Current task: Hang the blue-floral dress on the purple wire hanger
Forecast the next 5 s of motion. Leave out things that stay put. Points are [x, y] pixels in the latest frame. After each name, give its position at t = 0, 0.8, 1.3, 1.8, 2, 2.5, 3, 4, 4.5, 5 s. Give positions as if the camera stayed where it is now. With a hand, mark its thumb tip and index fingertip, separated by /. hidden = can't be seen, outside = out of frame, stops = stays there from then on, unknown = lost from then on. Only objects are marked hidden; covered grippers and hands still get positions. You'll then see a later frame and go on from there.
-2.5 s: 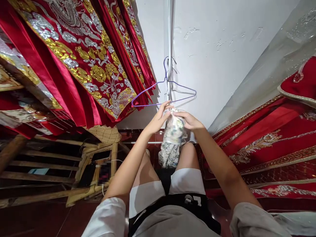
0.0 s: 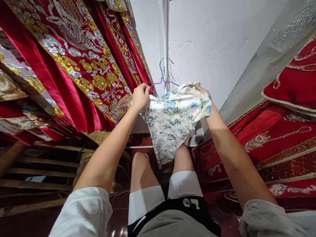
blue-floral white dress: [170, 122] [169, 124] [146, 156] [167, 129] [165, 127] [166, 126] [168, 127] [166, 126] [170, 124] [162, 121]
purple wire hanger: [164, 86] [156, 82] [162, 103] [180, 91] [171, 90] [169, 96] stops
left hand: [150, 88]/[149, 91] [147, 91]/[149, 87] [174, 100]/[176, 102] [142, 86]/[144, 88] [134, 88]/[136, 86] [135, 103]/[136, 104] [137, 105]/[138, 106] [166, 139]/[166, 141] [165, 115]/[166, 109] unknown
right hand: [194, 80]/[184, 92] [165, 81]/[167, 92] [173, 100]/[172, 105] [195, 89]/[197, 99] [186, 88]/[192, 97] [181, 122]/[180, 123] [165, 128]/[164, 132] [170, 121]/[170, 124] [169, 101]/[169, 107] [169, 124]/[170, 128]

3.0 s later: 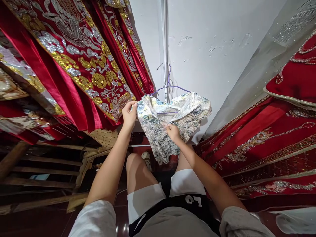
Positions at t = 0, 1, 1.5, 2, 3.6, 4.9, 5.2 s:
blue-floral white dress: [168, 125] [166, 124] [170, 122] [162, 119] [163, 135] [173, 124] [169, 123]
purple wire hanger: [169, 93] [169, 93] [169, 93] [169, 93] [169, 93] [169, 89] [173, 82]
left hand: [137, 103]/[138, 105] [166, 137]/[167, 139] [165, 113]/[166, 107] unknown
right hand: [165, 126]/[165, 130] [170, 118]/[170, 122] [169, 99]/[169, 105] [170, 122]/[170, 125] [178, 111]/[181, 114] [208, 99]/[193, 105] [208, 93]/[205, 96]

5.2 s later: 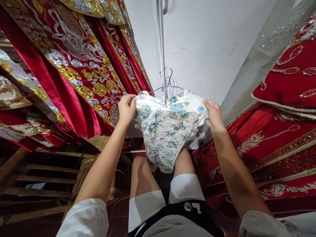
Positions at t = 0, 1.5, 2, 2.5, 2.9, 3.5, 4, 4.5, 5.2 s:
blue-floral white dress: [167, 128] [157, 131] [158, 131] [163, 125] [160, 124] [160, 122] [171, 135] [169, 142] [158, 138]
purple wire hanger: [168, 90] [158, 99] stops
right hand: [202, 99]/[200, 102] [167, 139]/[170, 143] [171, 143]/[173, 147] [169, 126]/[168, 128] [166, 99]/[166, 104] [166, 118]/[167, 122] [169, 132]/[172, 136] [166, 114]/[164, 119] [173, 113]/[172, 114]

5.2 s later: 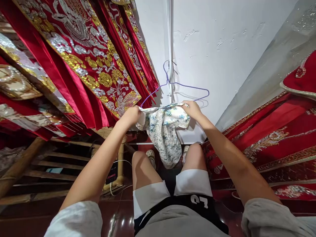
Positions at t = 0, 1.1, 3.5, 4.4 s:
blue-floral white dress: [164, 132] [170, 129] [171, 126] [172, 126]
purple wire hanger: [172, 93] [172, 93] [153, 87] [189, 87]
left hand: [140, 113]/[141, 114] [142, 105]/[144, 105] [148, 94]/[150, 92] [154, 88]/[155, 87]
right hand: [181, 106]/[179, 108] [183, 108]/[184, 111] [162, 100]/[158, 99] [202, 90]/[202, 97]

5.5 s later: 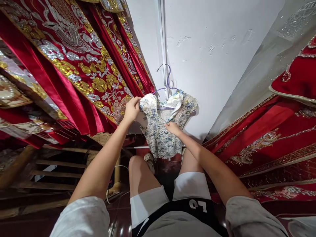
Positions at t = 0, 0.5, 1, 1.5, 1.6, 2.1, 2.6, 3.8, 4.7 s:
blue-floral white dress: [165, 122] [168, 122] [167, 122] [169, 123] [168, 124] [169, 123] [172, 127] [165, 140] [163, 133]
left hand: [138, 103]/[143, 102] [140, 103]/[143, 102] [168, 137]/[167, 137] [170, 140]/[172, 141] [172, 136]/[174, 136] [149, 89]/[151, 92] [150, 124]/[150, 127] [146, 139]/[145, 140] [137, 103]/[142, 101]
right hand: [163, 125]/[167, 130] [166, 124]/[167, 129] [166, 136]/[168, 140] [171, 97]/[171, 101] [172, 96]/[171, 101] [170, 114]/[172, 117] [175, 129]/[176, 131] unknown

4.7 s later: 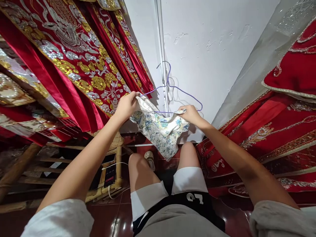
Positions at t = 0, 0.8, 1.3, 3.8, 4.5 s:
blue-floral white dress: [162, 130] [172, 127] [177, 131] [170, 126] [168, 118]
purple wire hanger: [168, 98] [163, 89] [169, 90] [165, 96] [164, 89]
left hand: [136, 100]/[140, 99] [147, 93]/[147, 95] [166, 88]/[167, 90] [149, 110]/[146, 107] unknown
right hand: [178, 114]/[177, 115] [192, 98]/[189, 102] unknown

